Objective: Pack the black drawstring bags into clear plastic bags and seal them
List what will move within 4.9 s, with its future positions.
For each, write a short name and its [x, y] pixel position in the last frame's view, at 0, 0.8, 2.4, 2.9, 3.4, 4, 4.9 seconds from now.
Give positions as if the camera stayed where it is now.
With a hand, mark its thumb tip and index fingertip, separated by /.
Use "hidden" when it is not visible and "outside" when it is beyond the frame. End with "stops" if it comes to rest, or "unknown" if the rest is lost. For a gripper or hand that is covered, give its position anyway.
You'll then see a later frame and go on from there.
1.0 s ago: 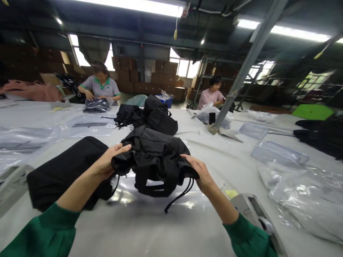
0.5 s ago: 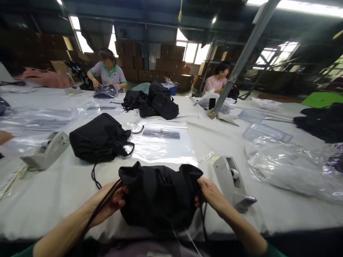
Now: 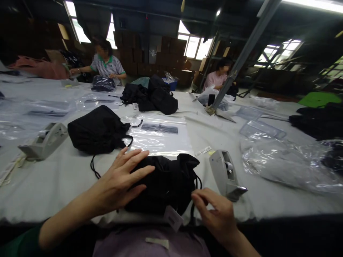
black drawstring bag: [163, 184] [155, 173] [160, 167] [161, 171] [162, 175] [161, 169] [164, 148]
left hand: [138, 181]/[149, 170] [152, 145]/[155, 145] [140, 153]/[139, 153] unknown
right hand: [193, 196]/[192, 191] [209, 152]/[201, 152] [183, 168]/[176, 167] unknown

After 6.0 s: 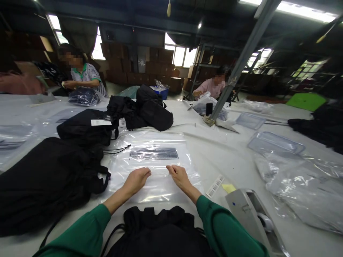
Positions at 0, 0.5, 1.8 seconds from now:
left hand: [151, 173]/[150, 176] [149, 173]/[149, 177] [118, 163]/[114, 167]
right hand: [167, 166]/[170, 174] [167, 181]/[168, 184] [198, 170]/[202, 177]

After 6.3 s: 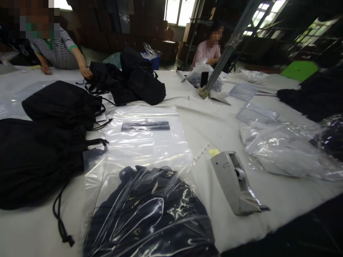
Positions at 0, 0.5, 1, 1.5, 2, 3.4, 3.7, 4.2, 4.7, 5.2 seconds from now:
black drawstring bag: hidden [144, 182] [143, 196] [143, 196] [144, 187] hidden [140, 214] [131, 222] [118, 214] [113, 196]
clear plastic bag: hidden [142, 196] [140, 214] [140, 212] [144, 205] [141, 246] [142, 229] [130, 239] [120, 219] [117, 200]

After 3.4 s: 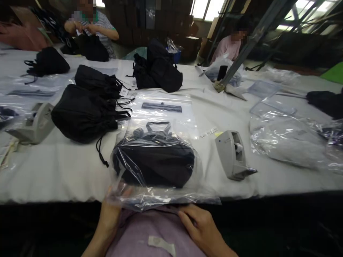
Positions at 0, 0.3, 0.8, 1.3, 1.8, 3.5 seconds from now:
black drawstring bag: hidden [157, 151] [152, 151] [145, 139] [143, 128] [145, 125]
clear plastic bag: [155, 170] [158, 160] [151, 160] [147, 145] [145, 134] [148, 134]
right hand: [180, 206]/[177, 214] [165, 172]/[153, 166] [175, 177]/[175, 179] [173, 151]/[177, 154] [176, 132]/[173, 137] [146, 171]/[151, 159]

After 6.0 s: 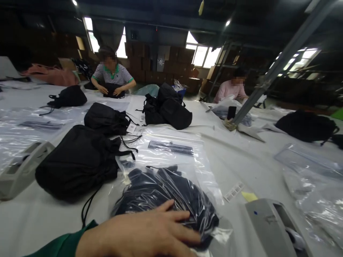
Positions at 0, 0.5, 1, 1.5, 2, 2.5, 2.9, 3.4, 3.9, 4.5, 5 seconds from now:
black drawstring bag: [163, 203] [159, 196] [154, 201] stops
clear plastic bag: [166, 207] [164, 207] [162, 237] [154, 227] [153, 224] [153, 231] [154, 220] [152, 221] [157, 211] [154, 231] [154, 208]
left hand: outside [175, 239]/[184, 226] outside outside outside outside outside outside outside outside [91, 214]/[94, 215]

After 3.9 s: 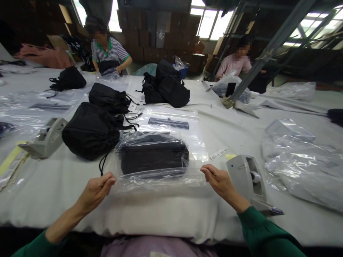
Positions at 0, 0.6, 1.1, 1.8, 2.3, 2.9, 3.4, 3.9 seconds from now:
clear plastic bag: [156, 161] [155, 174] [154, 161] [156, 163] [158, 154] [156, 162] [155, 164] [154, 166]
left hand: [115, 181]/[110, 188] [94, 214]/[101, 212] [110, 159]/[111, 162] [115, 161]/[116, 162] unknown
right hand: [203, 168]/[203, 172] [218, 205]/[215, 207] [202, 156]/[202, 160] [199, 136]/[194, 139] [165, 126]/[167, 129] [187, 116]/[181, 121] [209, 166]/[208, 170] [201, 152]/[199, 156]

